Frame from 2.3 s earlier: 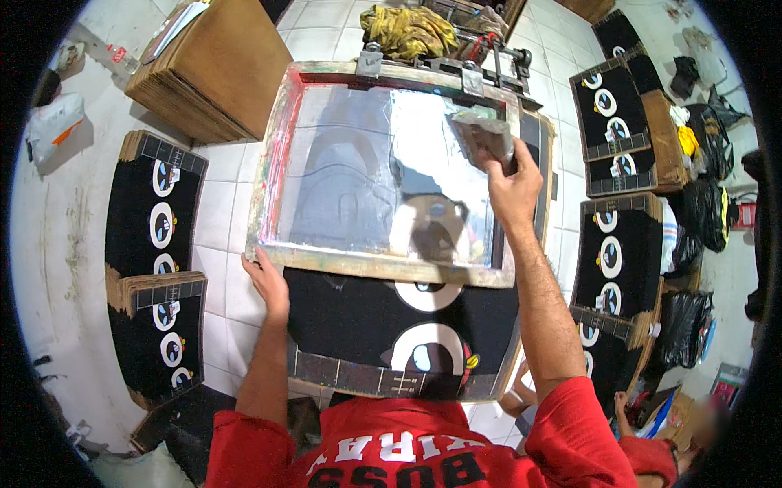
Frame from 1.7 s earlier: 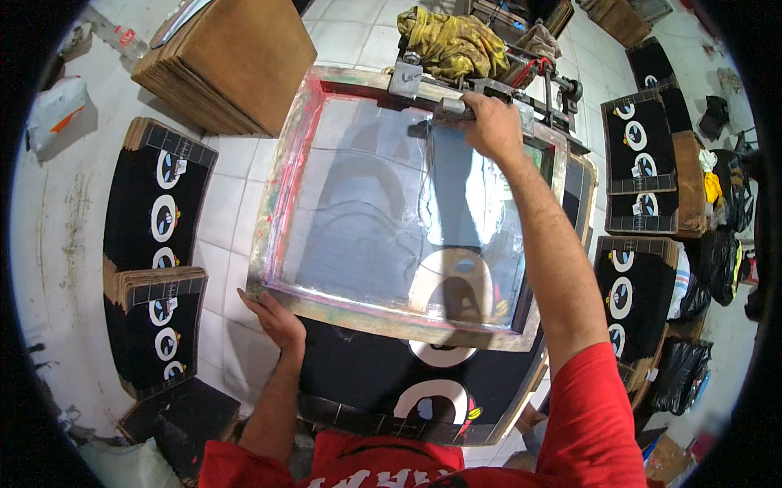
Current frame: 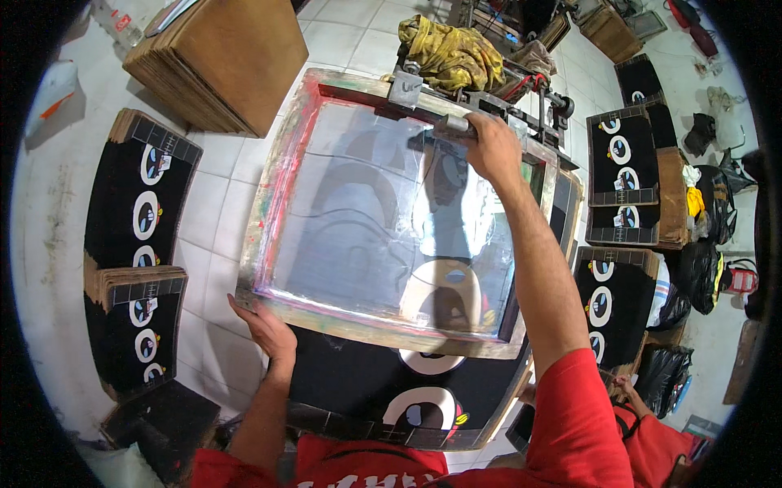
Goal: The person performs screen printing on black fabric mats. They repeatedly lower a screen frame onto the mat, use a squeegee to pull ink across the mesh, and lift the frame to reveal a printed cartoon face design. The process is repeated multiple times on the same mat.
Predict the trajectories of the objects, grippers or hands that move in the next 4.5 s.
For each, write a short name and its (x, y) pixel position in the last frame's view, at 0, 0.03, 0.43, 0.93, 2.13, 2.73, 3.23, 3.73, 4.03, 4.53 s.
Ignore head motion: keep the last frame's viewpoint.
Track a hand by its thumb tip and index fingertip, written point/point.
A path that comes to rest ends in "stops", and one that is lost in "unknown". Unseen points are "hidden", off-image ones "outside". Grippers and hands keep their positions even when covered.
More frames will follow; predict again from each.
small wooden squeegee: (462, 128) (462, 126) (452, 240) (453, 252) (444, 254) (445, 254) (443, 252) (449, 233) (460, 236) (463, 124)
left hand: (255, 301)/(227, 293) (255, 301)/(227, 293) (254, 299)/(227, 292) (292, 254)/(265, 230) (422, 194)/(440, 165) (410, 190)/(421, 156) (385, 194)/(389, 177) (245, 299)/(226, 291) (250, 307)/(227, 296) (248, 308)/(226, 298)
right hand: (474, 145)/(471, 126) (474, 142)/(469, 124) (469, 245)/(462, 231) (458, 264)/(453, 247) (446, 275)/(446, 250) (445, 276)/(446, 249) (443, 275)/(444, 247) (465, 241)/(456, 226) (471, 245)/(466, 227) (468, 137)/(471, 110)

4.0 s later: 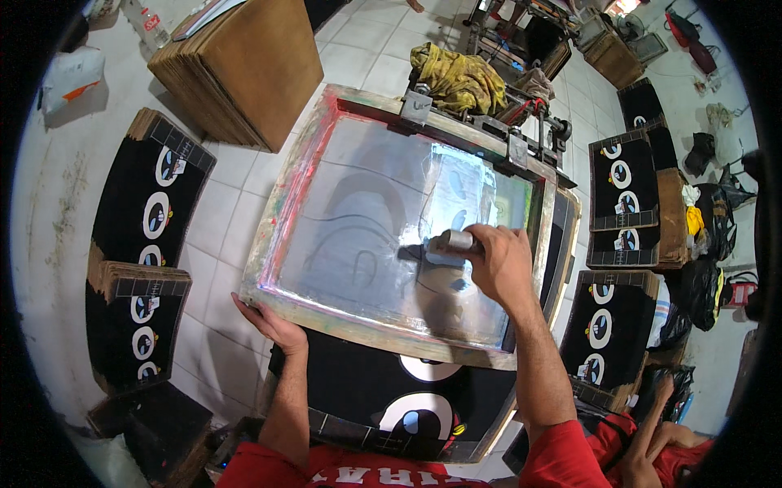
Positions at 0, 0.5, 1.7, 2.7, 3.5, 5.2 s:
wooden screen printing frame: (397, 226) (397, 225) (583, 117) (584, 132) (493, 26) (568, 112)
small wooden squeegee: (462, 244) (467, 143) (732, 123) hidden (667, 16) hidden
board with black printed fabric: (141, 329) (141, 329) (141, 329) (275, 276) (158, 252) (422, 313)
left hand: (257, 303)/(234, 293) (255, 304)/(233, 294) (237, 310)/(243, 320) (220, 353)/(219, 355) (109, 416)/(116, 418) (286, 374)/(257, 354)
right hand: (473, 253)/(468, 236) (471, 155)/(475, 131) unknown

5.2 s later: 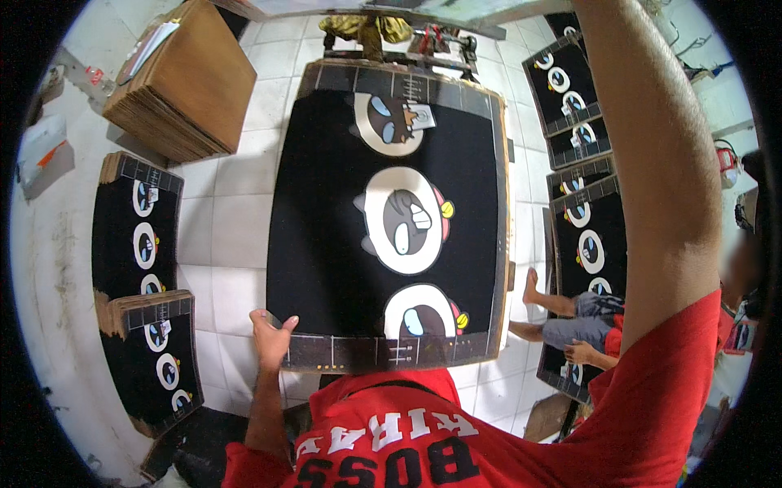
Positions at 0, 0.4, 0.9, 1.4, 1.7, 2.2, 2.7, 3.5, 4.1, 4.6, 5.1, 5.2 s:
wooden screen printing frame: (428, 10) outside (355, 135) (354, 152) (353, 153) (354, 152) (355, 150) (348, 148) (348, 150) (341, 120) (311, 5) outside
small wooden squeegee: hidden hidden (418, 170) (387, 78) (387, 99) (385, 77) (396, 157) (402, 146) (389, 118) (429, 175) outside outside
board with black printed fabric: (391, 220) (388, 216) (383, 272) stops
left hand: (293, 319)/(263, 310) (293, 303)/(260, 292) (206, 215)/(227, 206) (252, 246)/(232, 255) (252, 247)/(231, 255) (253, 249)/(232, 256) (256, 247)/(236, 255) (257, 254)/(234, 255) (256, 255)/(234, 255) (211, 241)/(197, 229) (199, 210)/(201, 207) (216, 225)/(220, 220)

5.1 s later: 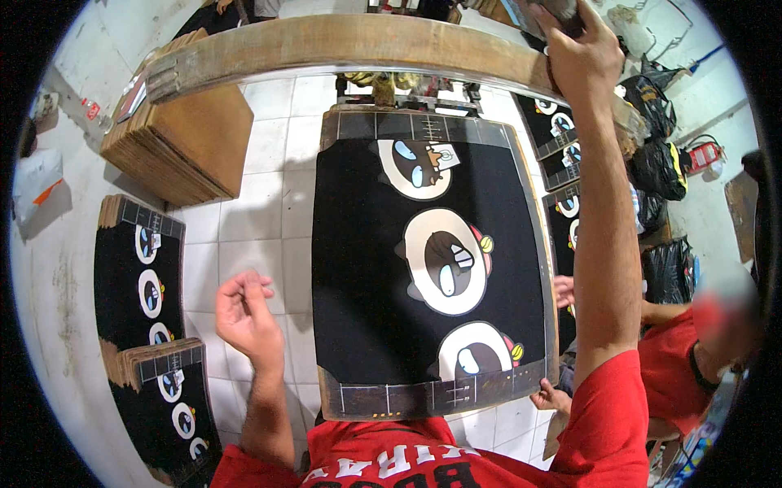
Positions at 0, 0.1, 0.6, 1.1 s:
wooden screen printing frame: (367, 59) (372, 51) (332, 119) (367, 203)
small wooden squeegee: (556, 15) (554, 7) (398, 24) (389, 276)
left hand: (250, 278)/(250, 274) (267, 291)/(270, 285) (307, 214)/(321, 190) (320, 256)/(340, 254)
right hand: (545, 10)/outside (540, 3)/outside (421, 58)/(424, 24) (397, 288)/(391, 272)

